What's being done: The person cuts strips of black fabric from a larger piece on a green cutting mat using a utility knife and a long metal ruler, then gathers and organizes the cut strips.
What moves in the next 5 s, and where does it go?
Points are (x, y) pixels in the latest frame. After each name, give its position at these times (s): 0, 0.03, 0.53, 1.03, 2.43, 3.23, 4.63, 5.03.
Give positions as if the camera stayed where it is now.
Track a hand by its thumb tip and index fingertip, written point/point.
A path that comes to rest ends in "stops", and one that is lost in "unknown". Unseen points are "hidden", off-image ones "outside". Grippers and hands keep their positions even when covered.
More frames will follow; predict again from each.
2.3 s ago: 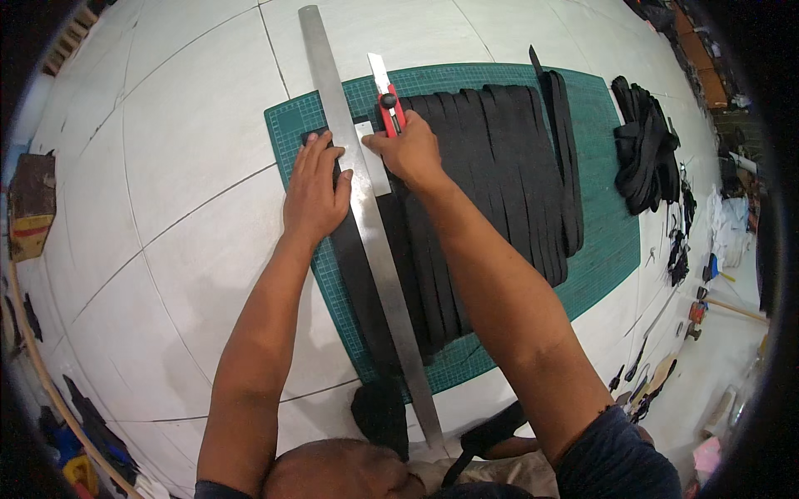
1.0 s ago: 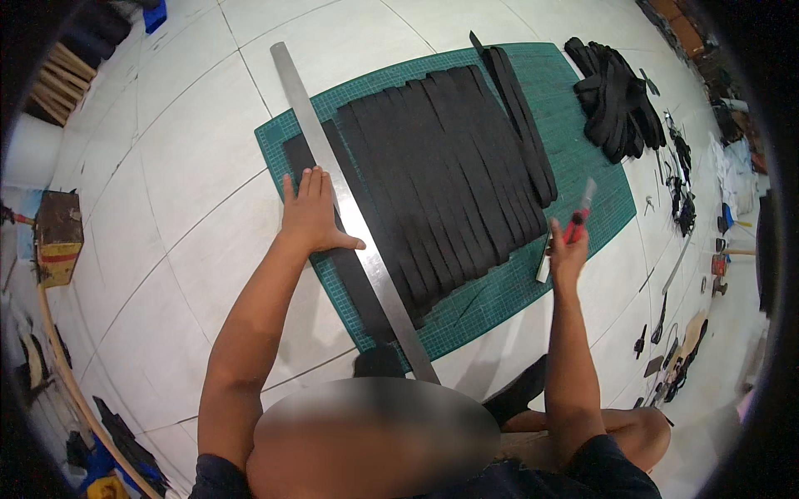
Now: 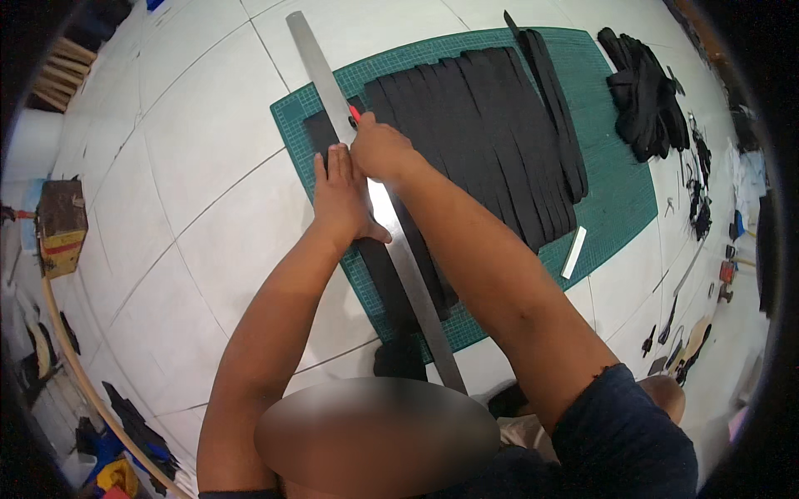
red utility knife: (355, 117) (355, 123) (459, 352) (383, 140) (350, 113) (473, 350) (496, 385) (503, 370)
long metal ruler: (382, 206) (380, 208) (392, 233) (385, 214) (382, 209) (386, 229) (381, 225) (381, 225)
black fabric piece: (380, 268) (380, 268) (380, 268) (380, 268) (380, 268) (380, 268) (380, 268) (358, 229)
left hand: (381, 239)/(356, 151) (381, 237)/(354, 148) (380, 239)/(350, 148) (381, 234)/(350, 150) (381, 240)/(358, 153) (374, 237)/(344, 149) (294, 240)/(294, 206) (318, 205)/(311, 150)
right hand: (357, 152)/(371, 138) (359, 155)/(372, 140) (469, 376)/(475, 365) (390, 179)/(404, 169) (346, 142)/(367, 129) (478, 376)/(487, 362) (503, 426)/(494, 397) (492, 414)/(500, 387)

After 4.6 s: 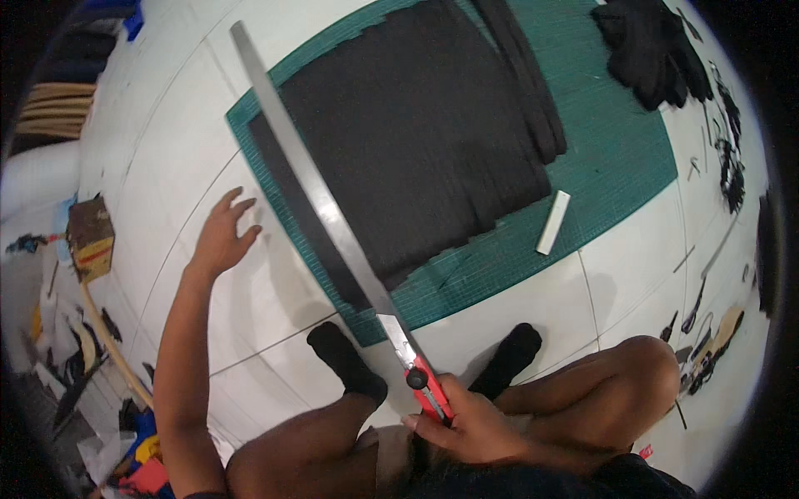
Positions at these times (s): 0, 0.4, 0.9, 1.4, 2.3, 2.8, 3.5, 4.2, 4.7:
red utility knife: (418, 377) (432, 361) (444, 324) (411, 303) (395, 310) (423, 290) (549, 239) (421, 286) (420, 285)
long metal ruler: (327, 208) (327, 208) (333, 200) (344, 178) (336, 181) (346, 194) (352, 195) (354, 200) (356, 202)
short metal spacer bar: (553, 222) (553, 222) (553, 222) (553, 222) (553, 222) (553, 222) (510, 242) (397, 305) (394, 306)
black fabric piece: (307, 221) (302, 214) (320, 204) (329, 194) (340, 214) stops
left hand: (253, 230)/(251, 200) (274, 195)/(260, 147) (298, 183)/(283, 138) (298, 184)/(281, 138) (296, 188)/(282, 139) (291, 185)/(277, 141) (317, 210)/(289, 150) (321, 220)/(288, 151) (322, 220)/(289, 150)
right hand: (405, 423)/(425, 387) (406, 406)/(435, 378) (420, 355)/(447, 345) (399, 328)/(416, 310) (389, 331)/(404, 311) (413, 295)/(431, 292) (504, 247)/(530, 244) (400, 299)/(418, 286) (395, 296)/(409, 283)

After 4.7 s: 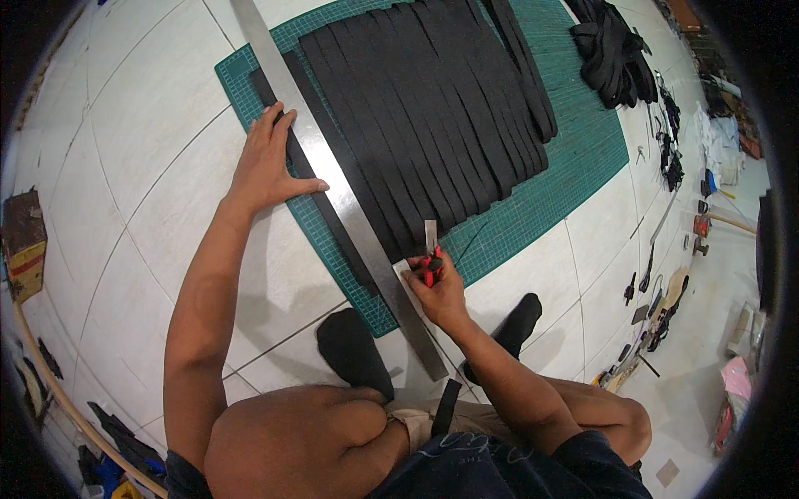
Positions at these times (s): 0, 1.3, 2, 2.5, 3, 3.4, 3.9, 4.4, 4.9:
red utility knife: (432, 259) (320, 35) (313, 46) (306, 51) (397, 63) (458, 265) (429, 257) (464, 161) (293, 74)
long metal ruler: (336, 186) (310, 130) (309, 135) (308, 140) (320, 166) (326, 185) (332, 186) (328, 175) (324, 164)
short metal spacer bar: (409, 284) (294, 79) (293, 74) (292, 73) (339, 101) (429, 284) (412, 287) (478, 254) (478, 254)
left hand: (327, 192)/(292, 112) (286, 109)/(275, 87) (283, 114)/(273, 90) (280, 116)/(272, 95) (277, 111)/(268, 91) (282, 111)/(273, 83) (325, 198)/(293, 112) unknown
right hand: (406, 274)/(419, 260) (300, 70)/(325, 57) (299, 79)/(322, 67) (295, 82)/(319, 68) (351, 104)/(380, 92) (427, 282)/(444, 270) (407, 278)/(425, 267) (440, 184)/(462, 182) (297, 103)/(315, 94)

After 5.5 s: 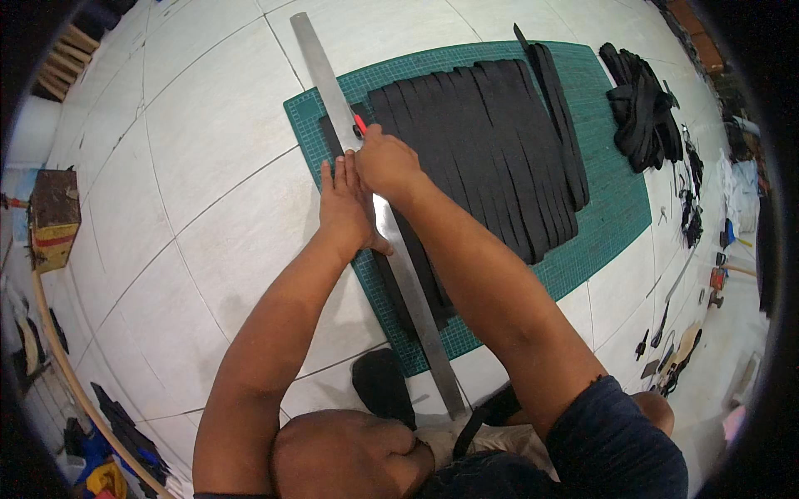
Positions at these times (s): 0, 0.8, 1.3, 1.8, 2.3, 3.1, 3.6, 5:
red utility knife: (360, 126) (458, 358) (383, 146) (357, 116) (363, 119) (419, 259) (470, 341) (434, 341)
long metal ruler: (382, 212) (393, 236) (383, 217) (385, 212) (387, 218) (388, 223) (380, 224) (374, 206)
black fabric piece: (383, 266) (383, 266) (383, 266) (383, 266) (383, 266) (383, 266) (383, 266) (358, 214)
left hand: (383, 253)/(364, 162) (384, 248)/(358, 156) (383, 248)/(355, 157) (383, 257)/(364, 166) (384, 252)/(361, 160) (386, 249)/(356, 155) (378, 249)/(348, 157) (330, 151)/(327, 134)
right hand: (357, 153)/(377, 143) (466, 382)/(476, 373) (387, 183)/(402, 172) (353, 147)/(375, 137) (358, 153)/(380, 139) (429, 290)/(437, 278) (470, 370)/(481, 366) (427, 366)/(447, 348)

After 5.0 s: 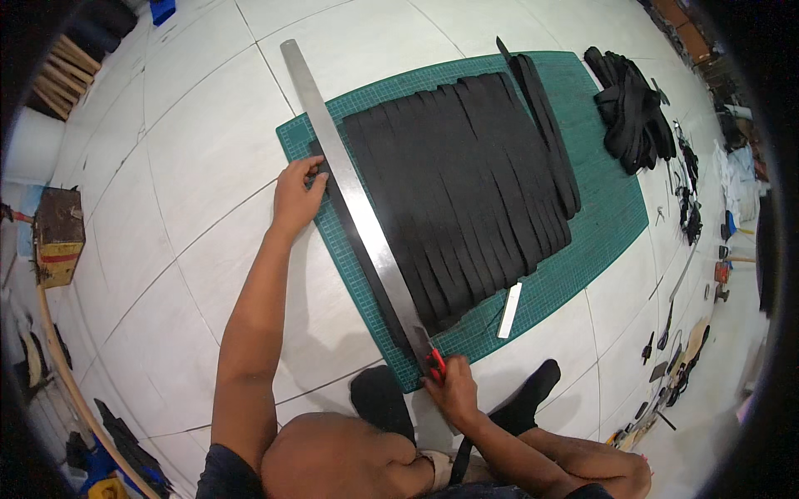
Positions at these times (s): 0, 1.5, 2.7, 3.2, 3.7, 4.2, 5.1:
red utility knife: (432, 358) (422, 372) (421, 376) (421, 376) (520, 309) (488, 329) (466, 329)
long metal ruler: (368, 227) (364, 248) (360, 239) (361, 240) (363, 246) (361, 255) (365, 242)
short metal spacer bar: (509, 311) (509, 311) (509, 311) (509, 311) (509, 311) (451, 352) (433, 361)
black fabric piece: (351, 235) (378, 236) stops
left hand: (322, 174)/(319, 158) (341, 188)/(318, 152) (343, 192)/(316, 154) (342, 192)/(316, 153) (341, 204)/(313, 152) (340, 216)/(314, 155) (340, 190)/(317, 153)
right hand: (426, 383)/(445, 364) (417, 389)/(433, 370) (418, 390)/(431, 374) (419, 390)/(432, 372) (492, 318)/(506, 318) (455, 347)/(474, 340) (433, 345)/(451, 333)

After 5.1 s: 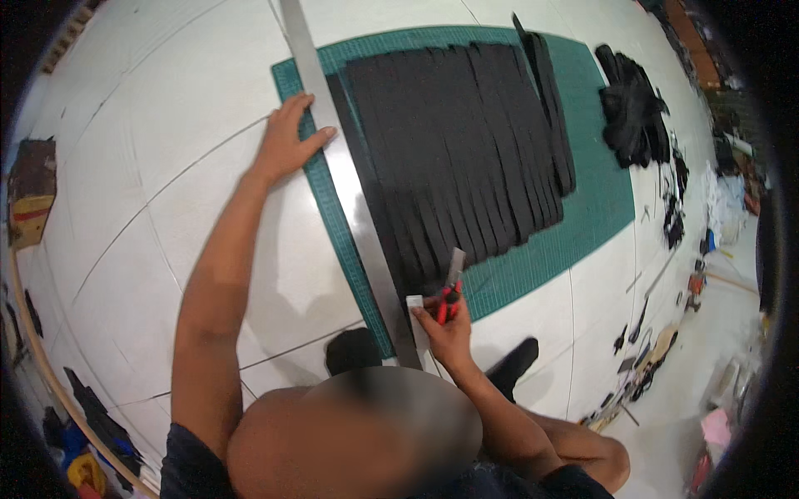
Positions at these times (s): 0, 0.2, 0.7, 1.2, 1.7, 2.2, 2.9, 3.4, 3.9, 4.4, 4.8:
red utility knife: (451, 293) (455, 204) (357, 53) (352, 63) (350, 63) (348, 62) (573, 237) (557, 226) (374, 148) (334, 100) (350, 157)
long metal ruler: (351, 193) (342, 182) (341, 162) (339, 161) (339, 161) (340, 160) (347, 188) (350, 193) (351, 193) (349, 190) (341, 185)
short metal spacer bar: (419, 324) (409, 251) (341, 105) (340, 106) (341, 105) (340, 107) (534, 258) (533, 269) stops
left hand: (331, 135)/(309, 96) (320, 117)/(309, 100) (320, 121)/(314, 103) (319, 123)/(312, 105) (321, 125)/(313, 106) (322, 125)/(316, 106) (338, 170)/(313, 112) (352, 209)/(323, 126) (350, 212)/(322, 123) (350, 214)/(332, 126) (347, 210)/(322, 122)
right hand: (416, 308)/(435, 297) (413, 235)/(435, 222) (337, 93)/(363, 81) (335, 97)/(361, 89) (335, 95)/(362, 92) (335, 97)/(360, 86) (544, 239)/(555, 242) (534, 229)/(543, 237) (376, 182)/(390, 177) (332, 126)/(351, 122) (358, 190)/(370, 181)

